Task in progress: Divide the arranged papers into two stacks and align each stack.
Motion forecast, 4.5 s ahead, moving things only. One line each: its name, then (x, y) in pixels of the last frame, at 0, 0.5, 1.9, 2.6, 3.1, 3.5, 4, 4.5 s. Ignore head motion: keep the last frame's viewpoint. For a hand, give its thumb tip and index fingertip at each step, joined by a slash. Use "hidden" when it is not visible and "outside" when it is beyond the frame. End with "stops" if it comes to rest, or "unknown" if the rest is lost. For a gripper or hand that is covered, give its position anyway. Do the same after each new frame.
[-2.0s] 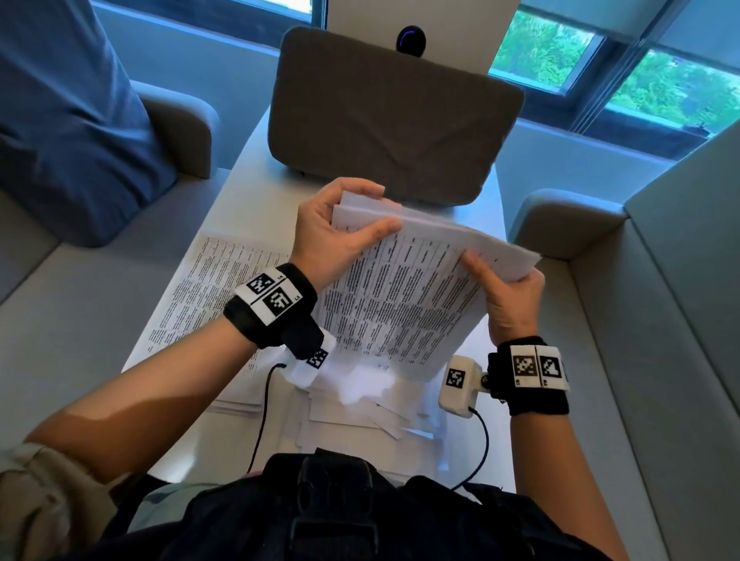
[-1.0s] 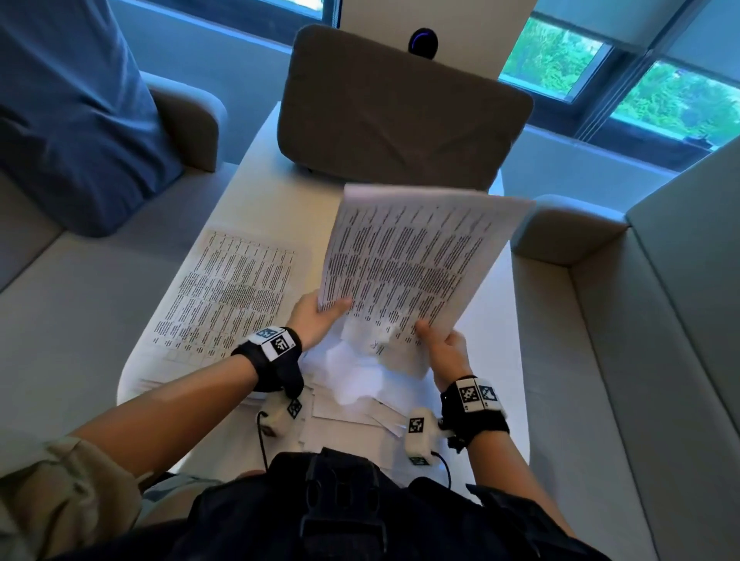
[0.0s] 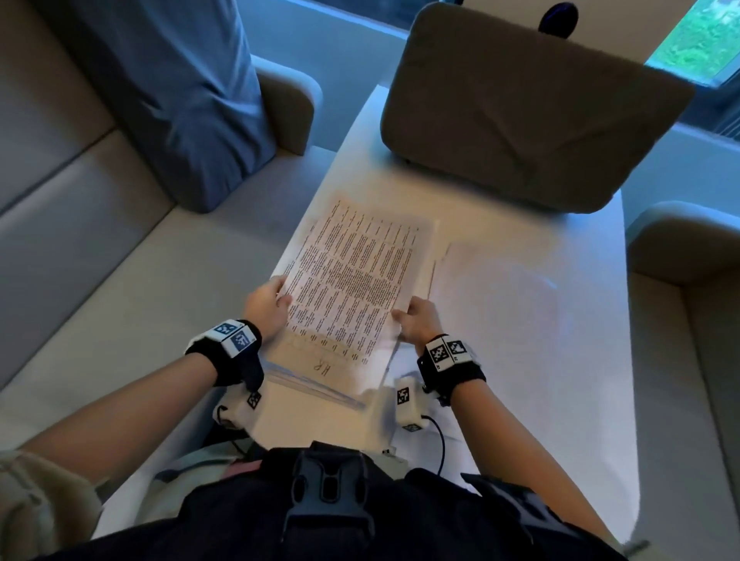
printed paper stack: (347, 295) (321, 305) (334, 297) stops
blank white paper stack: (491, 330) (491, 330) (491, 330) (492, 326) (485, 321) (478, 323) (489, 346) (557, 265)
left hand: (288, 296)/(289, 281) (261, 308)/(268, 291) (301, 322)/(311, 309) (323, 340)/(325, 328) (416, 347)/(415, 338) (473, 325)/(460, 270) (464, 324)/(481, 272) (516, 265)/(514, 242)
right hand: (392, 314)/(389, 308) (378, 313)/(381, 316) (408, 352)/(428, 323) (458, 383)/(447, 352) (499, 356)/(496, 361) (457, 404)/(476, 338) (540, 331)/(521, 326) (607, 294)/(667, 273)

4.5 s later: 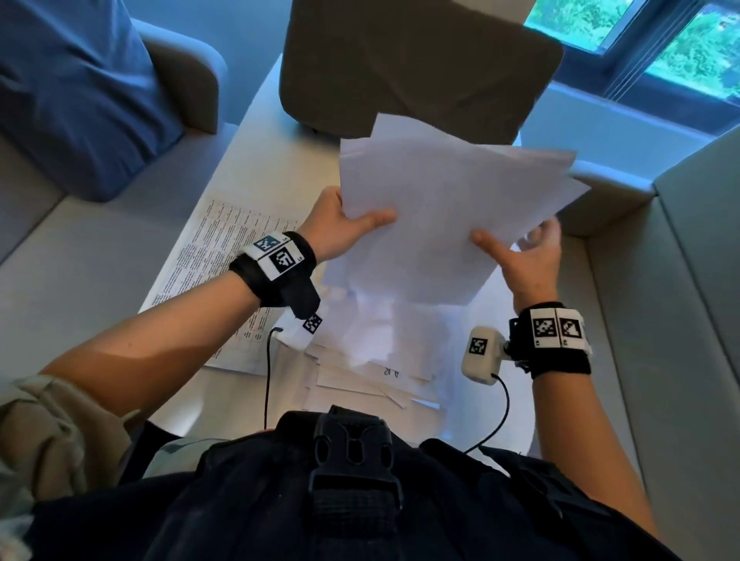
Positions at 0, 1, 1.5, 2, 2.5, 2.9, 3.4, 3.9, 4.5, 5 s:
blank white paper stack: (437, 214) (430, 238) (428, 251) (423, 243) (269, 229) (227, 271) (218, 283) (222, 278) stops
left hand: (389, 214)/(386, 192) (409, 167)/(381, 132) (420, 195)/(402, 152) (366, 268)/(363, 263) (242, 236)/(213, 222) (191, 277)/(183, 262) (173, 283)/(166, 259) (167, 294)/(169, 273) (189, 305)/(186, 288) (256, 313)/(269, 304)
right hand: (474, 234)/(529, 212) (509, 209)/(548, 186) (480, 230)/(505, 214) (436, 280)/(434, 282) (409, 318)/(411, 315) (414, 318)/(413, 316) (398, 325)/(411, 318) (400, 327)/(448, 327) (383, 329)/(437, 333) (398, 327)/(446, 321)

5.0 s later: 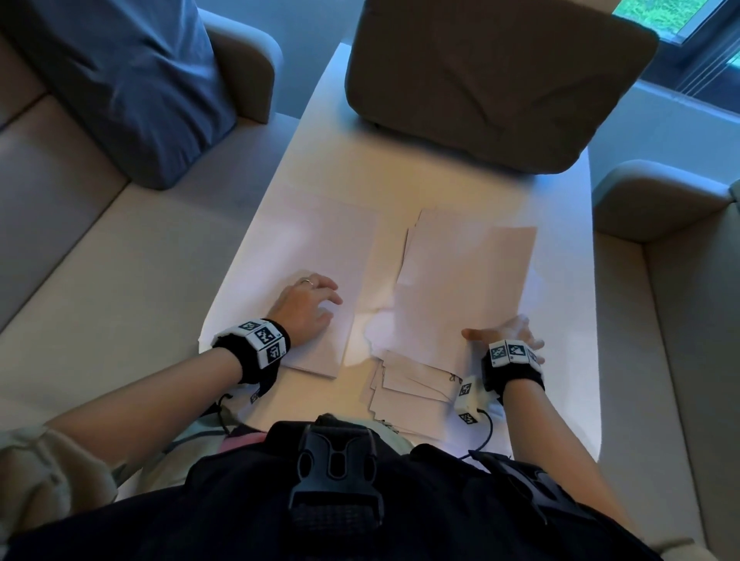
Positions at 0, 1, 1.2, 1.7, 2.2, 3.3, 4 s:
blank white paper stack: (462, 295) (500, 238) (540, 202) (524, 242) (525, 246) (508, 315) (519, 304)
left hand: (326, 312)/(338, 304) (476, 288)/(452, 242) (502, 263)/(488, 223) (536, 223)/(522, 196) (440, 292)/(436, 266) (457, 302)/(449, 306) (473, 322)/(463, 293)
right hand: (463, 333)/(512, 330) (538, 319)/(548, 307) (551, 303)/(569, 287) (600, 257)/(635, 227) (556, 297)/(559, 293) (553, 343)/(560, 337) (534, 331)/(538, 338)

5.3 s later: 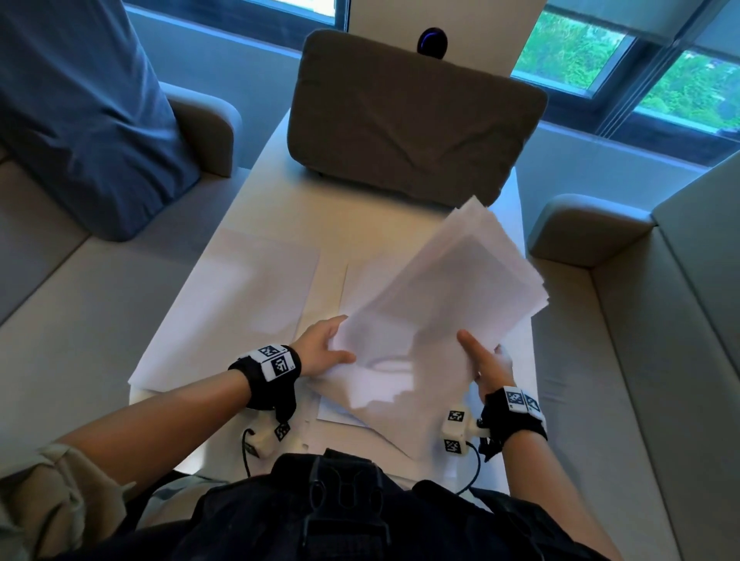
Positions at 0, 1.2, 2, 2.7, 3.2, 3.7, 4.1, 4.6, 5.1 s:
blank white paper stack: (428, 324) (408, 279) (428, 272) (431, 269) (460, 296) (431, 305) (427, 309) (430, 310) (411, 272)
left hand: (353, 360)/(360, 329) (388, 201)/(381, 181) (413, 228)/(400, 207) (437, 246)/(432, 239) (357, 276)/(347, 261) (347, 257)/(360, 219) (354, 244)/(363, 241) (345, 250)/(321, 217) (368, 290)/(351, 272)
right hand: (456, 331)/(486, 339) (480, 237)/(490, 219) (504, 222)/(508, 225) (456, 240)/(457, 239) (543, 286)/(541, 291) (511, 304)/(526, 293) (511, 295)/(514, 275) (504, 295)/(496, 289) (477, 299)/(470, 313)

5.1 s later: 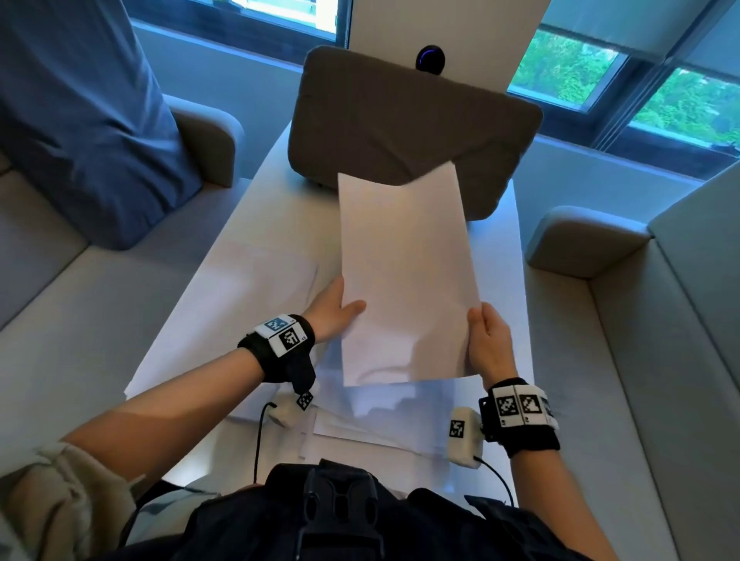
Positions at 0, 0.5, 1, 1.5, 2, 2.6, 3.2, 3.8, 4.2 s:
blank white paper stack: (407, 283) (282, 297) (242, 315) (236, 325) (230, 322) stops
blank white paper stack: (387, 411) (387, 411) (387, 411) (387, 411) (387, 411) (387, 411) (387, 411) (353, 337) (368, 338)
left hand: (365, 301)/(349, 283) (235, 298)/(226, 273) (192, 320)/(184, 303) (187, 323)/(176, 299) (166, 318)/(176, 317) (199, 321)/(212, 307) (312, 385)/(316, 363) (323, 359)/(327, 350) (335, 359)/(337, 342)
right hand: (473, 311)/(466, 325) (381, 348)/(383, 341) (384, 365)/(394, 353) (383, 362)/(395, 353) (289, 354)/(290, 359) (330, 336)/(333, 332) (336, 447)/(350, 360) (357, 408)/(356, 376) (354, 408)/(354, 384)

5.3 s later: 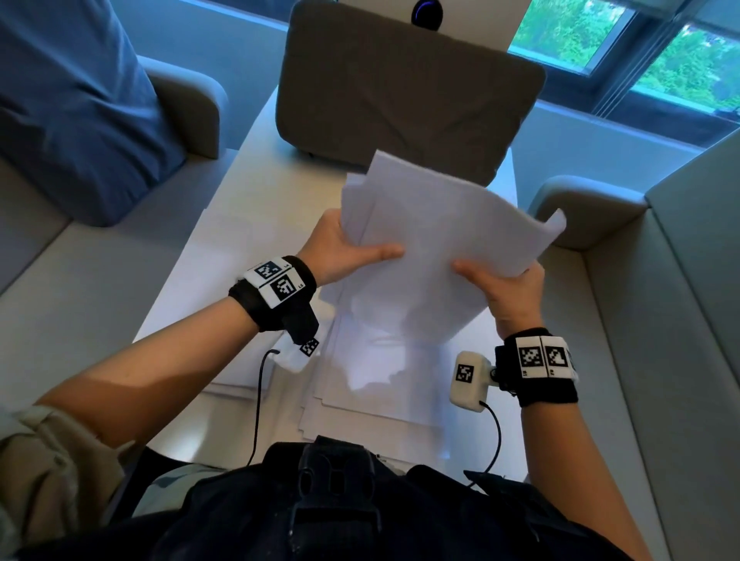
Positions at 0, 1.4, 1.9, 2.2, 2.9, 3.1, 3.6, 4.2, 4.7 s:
blank white paper stack: (428, 245) (425, 245) (469, 269) (476, 271) (472, 276) (472, 280) (469, 279) (445, 310) (433, 330)
loose white paper sheets: (379, 382) (379, 382) (379, 382) (379, 382) (379, 382) (379, 382) (401, 358) (399, 337) (402, 334)
left hand: (396, 247)/(388, 222) (382, 237)/(373, 221) (361, 333)/(336, 309) (362, 352)/(329, 314) (359, 351)/(342, 309) (366, 347)/(338, 320) (359, 338)/(342, 323) (350, 323)/(354, 314) (367, 327)/(361, 321)
right hand: (457, 266)/(487, 241) (442, 303)/(447, 298) (499, 304)/(499, 308) (506, 308)/(505, 312) (504, 312)/(504, 314) (505, 315)/(504, 317) (504, 315)/(506, 316) (489, 335)/(489, 338) (473, 353)/(474, 356)

